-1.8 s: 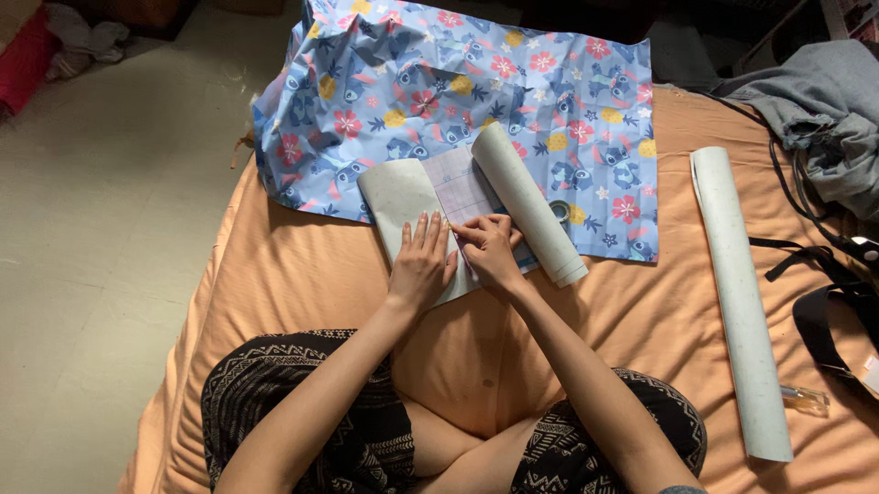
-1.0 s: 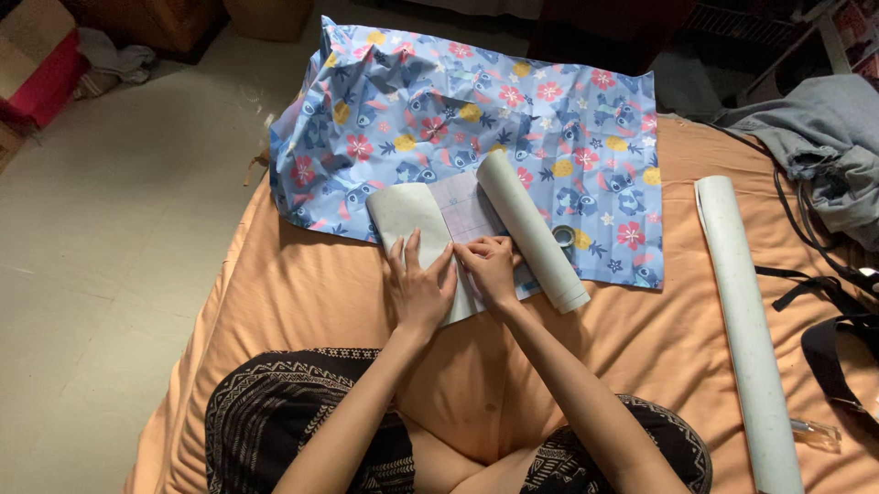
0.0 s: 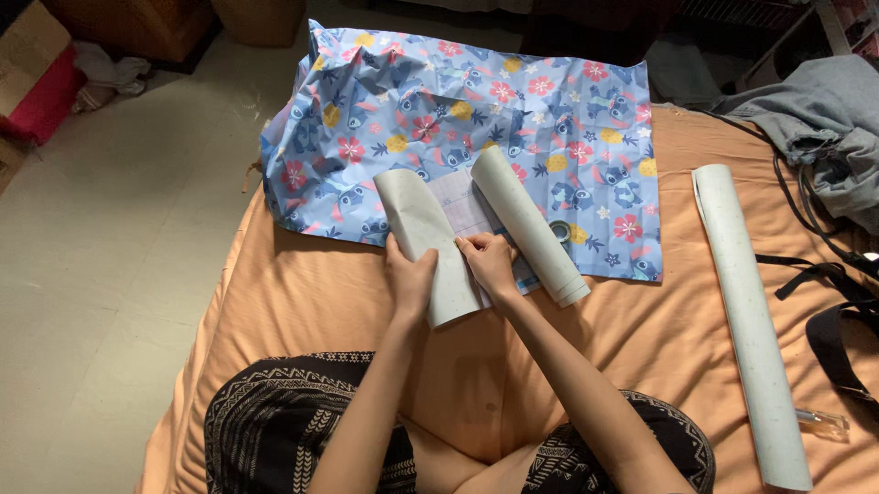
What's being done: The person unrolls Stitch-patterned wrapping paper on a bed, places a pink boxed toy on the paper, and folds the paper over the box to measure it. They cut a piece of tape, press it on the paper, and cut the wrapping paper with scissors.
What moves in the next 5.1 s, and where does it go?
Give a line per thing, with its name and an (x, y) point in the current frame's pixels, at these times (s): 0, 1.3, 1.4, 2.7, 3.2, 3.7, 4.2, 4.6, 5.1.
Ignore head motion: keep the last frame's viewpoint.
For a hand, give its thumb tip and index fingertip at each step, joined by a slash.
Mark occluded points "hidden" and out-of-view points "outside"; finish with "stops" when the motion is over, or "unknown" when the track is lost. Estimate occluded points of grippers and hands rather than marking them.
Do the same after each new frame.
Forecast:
pale green paper roll with grid-backed loose sheet: (477, 231) (488, 221) (488, 221) (505, 215) (498, 218) (502, 214) (507, 216) (513, 220) (518, 225)
left hand: (433, 248)/(400, 228) (463, 222)/(430, 209) (461, 220)/(429, 209) (503, 214)/(462, 179) (487, 213)/(442, 185) (492, 211)/(447, 180) (504, 219)/(464, 183) (506, 224)/(474, 187) (506, 228)/(477, 187)
right hand: (454, 232)/(456, 237) (462, 227)/(460, 240) (461, 225)/(463, 241) (505, 198)/(486, 214) (489, 210)/(466, 217) (511, 199)/(492, 223) (509, 214)/(505, 239) (510, 222)/(498, 219) (529, 216)/(524, 190)

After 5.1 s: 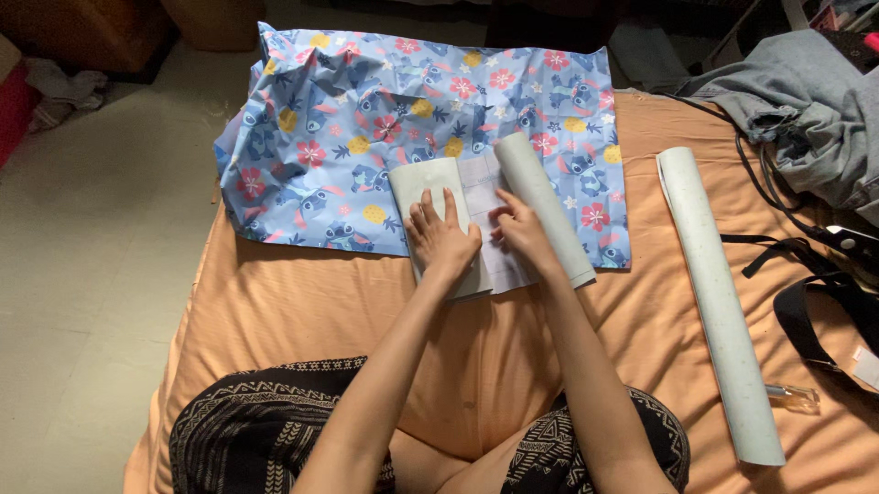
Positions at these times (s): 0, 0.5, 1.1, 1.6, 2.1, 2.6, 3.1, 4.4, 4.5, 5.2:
pale green paper roll with grid-backed loose sheet: (486, 220) (486, 221) (447, 229) (428, 230) (429, 228) (429, 229) (422, 227) (423, 224) (428, 225) (436, 221)
left hand: (475, 223)/(443, 184) (452, 234)/(446, 211) (428, 252)/(433, 235) (430, 258)/(418, 256) (426, 258)/(429, 236) (471, 278)/(482, 206) (491, 257)/(449, 165) (506, 234)/(458, 184) (510, 234)/(466, 189) (512, 253)/(509, 188)
right hand: (496, 210)/(490, 184) (562, 206)/(588, 172) (513, 196)/(504, 177) (432, 246)/(422, 219) (445, 235)/(443, 192) (587, 185)/(579, 173) (509, 233)/(506, 213) (556, 258)/(565, 251) (561, 254)/(568, 245) (560, 253)/(561, 243)

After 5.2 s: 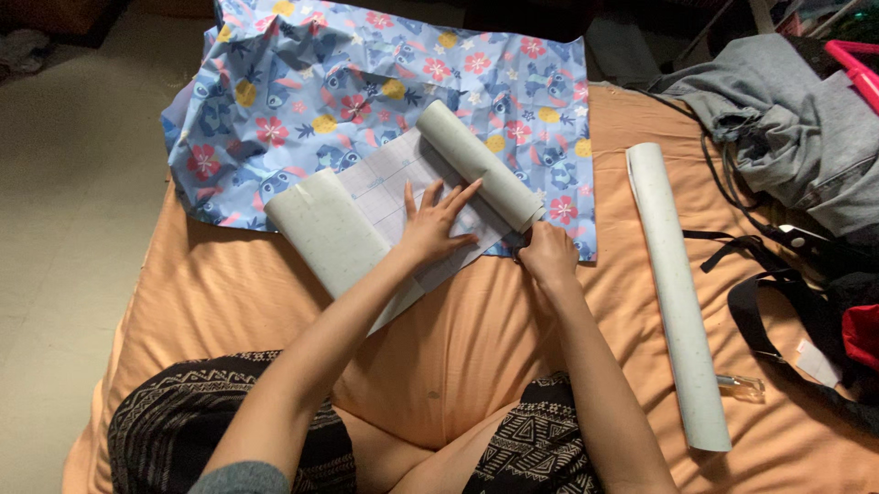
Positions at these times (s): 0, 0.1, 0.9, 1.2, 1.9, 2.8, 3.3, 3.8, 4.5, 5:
pale green paper roll with grid-backed loose sheet: (405, 210) (405, 211) (399, 202) (395, 212) (393, 209) (402, 217) (393, 216) (392, 211) (382, 215) (384, 217)
small metal scissors: hidden hidden (491, 227) (451, 204) (449, 210) (455, 194) (470, 185) (463, 192) (494, 278) (486, 282)
left hand: (482, 244)/(480, 178) (477, 256)/(481, 178) (466, 236)/(458, 161) (427, 245)/(420, 229) (411, 285)/(406, 258) (358, 178)/(338, 171) (335, 210)/(326, 155) (336, 212)/(349, 179) (330, 212)/(342, 180) (328, 215)/(338, 181)
right hand: (529, 246)/(531, 236) (534, 243)/(532, 236) (492, 241)/(494, 225) (457, 218)/(452, 200) (449, 216)/(442, 199) (464, 216)/(457, 199) (478, 206)/(469, 189) (470, 211)/(462, 197) (514, 286)/(501, 282) (497, 287)/(479, 280)

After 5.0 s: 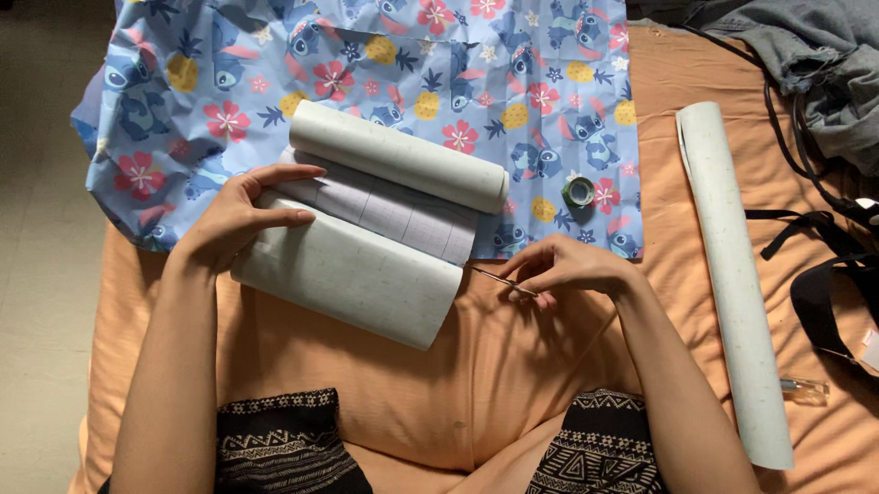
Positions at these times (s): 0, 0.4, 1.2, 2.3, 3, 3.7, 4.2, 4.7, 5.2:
pale green paper roll with grid-backed loose sheet: (382, 217) (376, 208) (377, 210) (369, 201) (395, 176) (405, 165) (380, 181) (374, 176) (363, 171)
small metal scissors: (508, 283) (504, 273) (438, 215) (440, 169) (501, 163) (561, 128) (496, 188) (480, 242) (459, 264)
left hand: (312, 222)/(320, 175) (303, 215)/(310, 165) (335, 193)/(320, 156) (379, 315)/(399, 268) (260, 267)/(287, 247) (434, 246)/(451, 246) (409, 245)/(418, 244) (413, 232)/(421, 229) (416, 230)/(419, 227)
right hand: (523, 290)/(499, 279) (523, 280)/(498, 266) (440, 241)/(435, 220) (431, 203)/(444, 158) (481, 186)/(498, 166) (550, 149)/(558, 124) (493, 208)/(482, 200) (481, 240)/(465, 231) (466, 281)/(450, 272)

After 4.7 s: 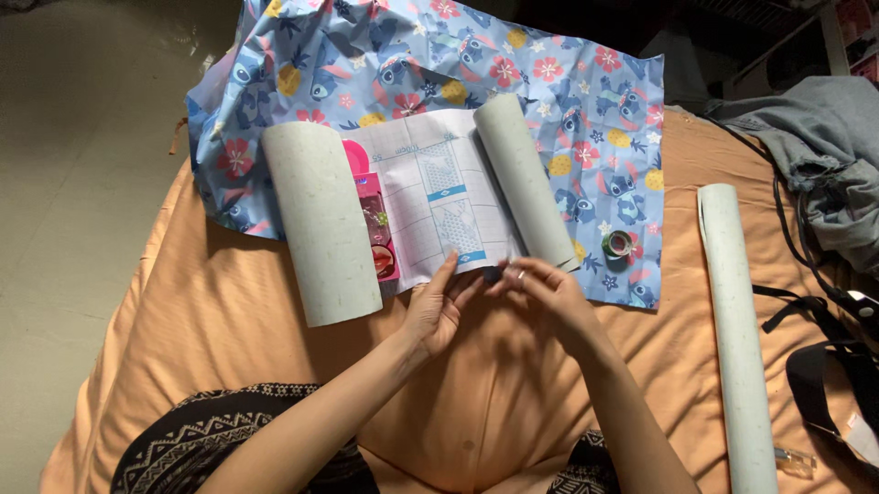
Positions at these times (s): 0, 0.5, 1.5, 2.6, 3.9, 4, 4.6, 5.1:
small metal scissors: (514, 277) (494, 294) (493, 287) stops
right hand: (516, 275)/(501, 265) (500, 310)/(483, 300) (510, 297)/(486, 290) (507, 296)/(485, 292) (505, 305)/(481, 291) stops

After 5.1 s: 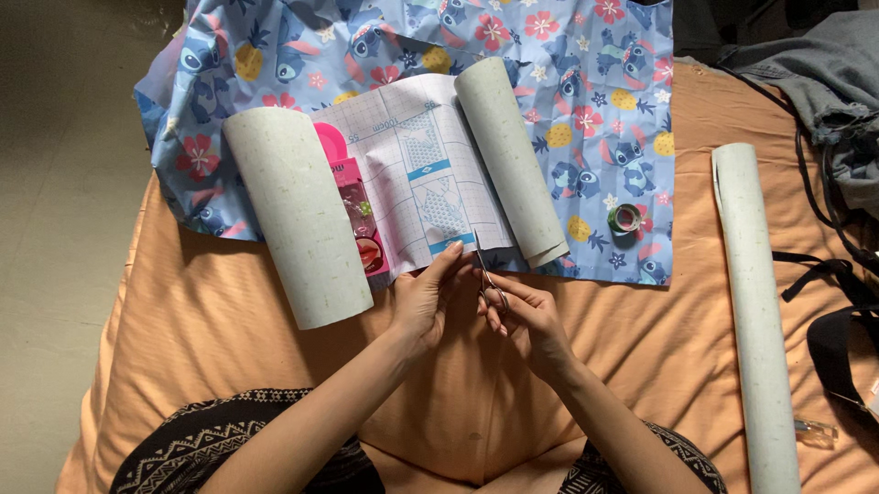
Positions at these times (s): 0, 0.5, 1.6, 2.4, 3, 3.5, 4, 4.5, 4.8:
pale green paper roll with grid-backed loose sheet: (407, 180) (405, 181) (406, 183) (410, 189) (412, 189) (412, 190) (412, 190) (416, 195) (417, 195)
left hand: (454, 248)/(461, 251) (452, 249)/(461, 252) (456, 252)/(458, 253) (460, 259)/(461, 258) (463, 261)/(458, 260) (465, 262)/(458, 261) (463, 263)/(458, 262) stops
right hand: (505, 293)/(482, 273) (498, 294)/(483, 274) (497, 293)/(484, 273) (499, 288)/(487, 270) (498, 284)/(488, 269) (498, 282)/(487, 269) (494, 277)/(485, 266) (498, 273)/(487, 263) (495, 268)/(484, 259)

